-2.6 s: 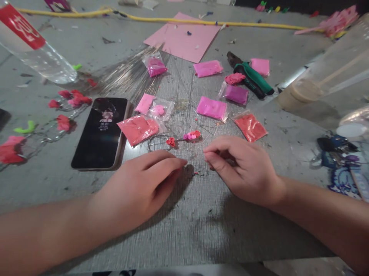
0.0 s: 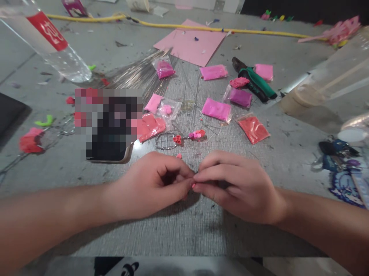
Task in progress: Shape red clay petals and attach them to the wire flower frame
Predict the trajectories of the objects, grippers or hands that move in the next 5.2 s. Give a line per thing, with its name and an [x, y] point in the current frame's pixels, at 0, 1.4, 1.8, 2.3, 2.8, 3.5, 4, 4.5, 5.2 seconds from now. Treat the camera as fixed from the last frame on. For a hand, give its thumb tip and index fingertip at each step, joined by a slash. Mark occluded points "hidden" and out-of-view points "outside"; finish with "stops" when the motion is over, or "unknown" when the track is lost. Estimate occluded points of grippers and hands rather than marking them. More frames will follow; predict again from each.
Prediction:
small red clay petal: [194, 186] hidden hidden [224, 155] [228, 161] [207, 177] [207, 178] [207, 175] [207, 181]
left hand: [192, 183]/[192, 194] [199, 170]/[203, 171] [200, 173]/[204, 170] [193, 174]/[199, 173] [199, 169]/[203, 177] [201, 174]/[207, 181] [202, 175]/[208, 184] [200, 179]/[208, 174] [203, 183]/[210, 186]
right hand: [196, 187]/[193, 185] [225, 147]/[228, 160] [227, 149]/[228, 164] [222, 157]/[221, 164] [227, 165]/[220, 176] [205, 184]/[205, 195] [204, 186]/[207, 196] [206, 180]/[211, 194] [207, 188]/[216, 200]

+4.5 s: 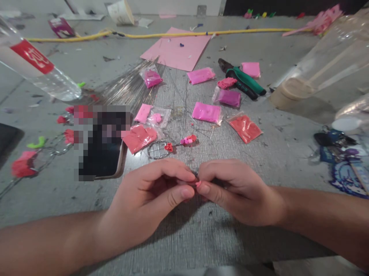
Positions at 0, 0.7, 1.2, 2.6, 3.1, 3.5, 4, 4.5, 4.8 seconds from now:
small red clay petal: [198, 184] [198, 190] [199, 190] [198, 200] [198, 204] [193, 200] [190, 198] [187, 197] [186, 196]
left hand: [191, 188]/[196, 183] [195, 192]/[200, 195] [193, 194]/[196, 194] [195, 202]/[201, 204] [199, 207]/[206, 207] [191, 197]/[198, 202] [182, 199]/[193, 203] [182, 192]/[186, 196] [181, 190]/[183, 194]
right hand: [196, 190]/[204, 203] [198, 197]/[209, 209] [198, 200]/[205, 207] [199, 215]/[205, 215] [197, 216]/[206, 214] [199, 212]/[207, 211] [201, 168]/[213, 181] stops

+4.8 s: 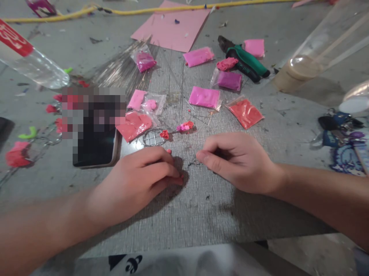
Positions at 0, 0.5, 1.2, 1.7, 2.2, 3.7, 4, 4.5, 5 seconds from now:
small red clay petal: [182, 182] [181, 177] [186, 169] [187, 169] [181, 178] hidden hidden [181, 162] [182, 167]
left hand: [177, 176]/[179, 180] [167, 162]/[174, 156] [184, 170]/[185, 173] [182, 176]/[185, 175] [176, 164]/[182, 161] [182, 165]/[183, 174] [181, 161]/[182, 171] [181, 163]/[181, 171] [180, 167]/[178, 177]
right hand: [196, 155]/[209, 167] [196, 158]/[199, 166] [191, 171]/[189, 171] [209, 163]/[215, 172] [195, 167]/[198, 168] [186, 170]/[171, 169] [188, 167]/[172, 164] [184, 167]/[180, 166] [183, 169]/[182, 169]

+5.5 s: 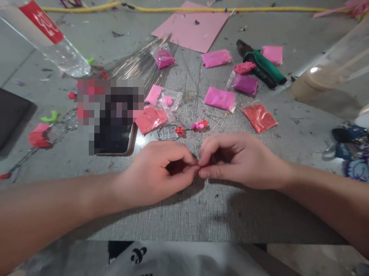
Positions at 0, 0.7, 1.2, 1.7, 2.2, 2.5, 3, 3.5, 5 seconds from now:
wire flower frame with red and pink clay: [182, 130] [182, 130] [182, 130] [182, 130] [182, 130] [182, 130] [189, 128] [189, 118] [196, 113]
left hand: [195, 168]/[191, 174] [192, 179]/[194, 174] [192, 178]/[195, 177] [190, 158]/[196, 160] [191, 149]/[188, 143] [187, 138]/[186, 133] [187, 132]/[180, 136] [186, 122]/[183, 125] [197, 123]/[199, 128]
right hand: [199, 176]/[204, 169] [207, 165]/[215, 160] [207, 159]/[215, 159] [211, 154]/[215, 155] [226, 133]/[229, 142] [223, 137]/[226, 145] [222, 140]/[224, 148] stops

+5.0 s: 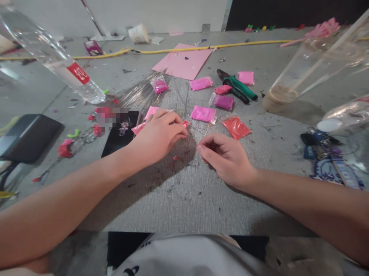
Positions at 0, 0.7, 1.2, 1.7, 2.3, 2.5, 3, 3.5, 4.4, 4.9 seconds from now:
wire flower frame with red and pink clay: [182, 126] [169, 133] stops
small red clay petal: hidden [189, 166] [190, 174] [188, 174] [186, 173] [187, 173] [189, 178] [189, 179] stops
left hand: [182, 134]/[185, 138] [189, 167]/[193, 168] [190, 174]/[192, 178] [190, 174]/[189, 180] [190, 177]/[191, 176] [190, 176]/[193, 177] [189, 179]/[195, 183] [191, 179]/[196, 183] [190, 179]/[197, 180] [189, 178]/[190, 183]
right hand: [197, 147]/[200, 154] [198, 170]/[197, 177] [197, 177]/[196, 184] [201, 190]/[188, 183] [200, 191]/[190, 186] [198, 185]/[197, 188] [196, 182]/[197, 188] [196, 181]/[195, 186] [195, 180]/[196, 184] [194, 182]/[197, 188]

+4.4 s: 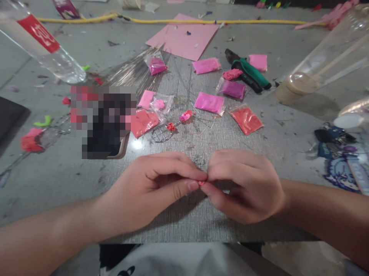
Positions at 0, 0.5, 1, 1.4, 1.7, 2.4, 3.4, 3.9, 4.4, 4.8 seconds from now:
small red clay petal: [201, 183] [201, 187] [203, 192] [204, 193] [204, 198] [203, 195] [205, 201] [206, 202] [203, 199] hidden
left hand: [199, 183]/[209, 185] [198, 183]/[199, 189] [203, 194]/[202, 199] [202, 195]/[205, 199] [204, 195]/[204, 204] [201, 201]/[199, 200] [205, 204]/[204, 207] [206, 205]/[207, 210] [203, 201]/[201, 207] [188, 174]/[186, 178]
right hand: [207, 187]/[209, 192] [206, 190]/[210, 197] [208, 199]/[214, 204] [206, 199]/[213, 202] [208, 203]/[216, 207] [208, 202]/[216, 207] [208, 211]/[223, 215] [210, 205]/[226, 214] [211, 207]/[222, 211] [211, 165]/[218, 176]

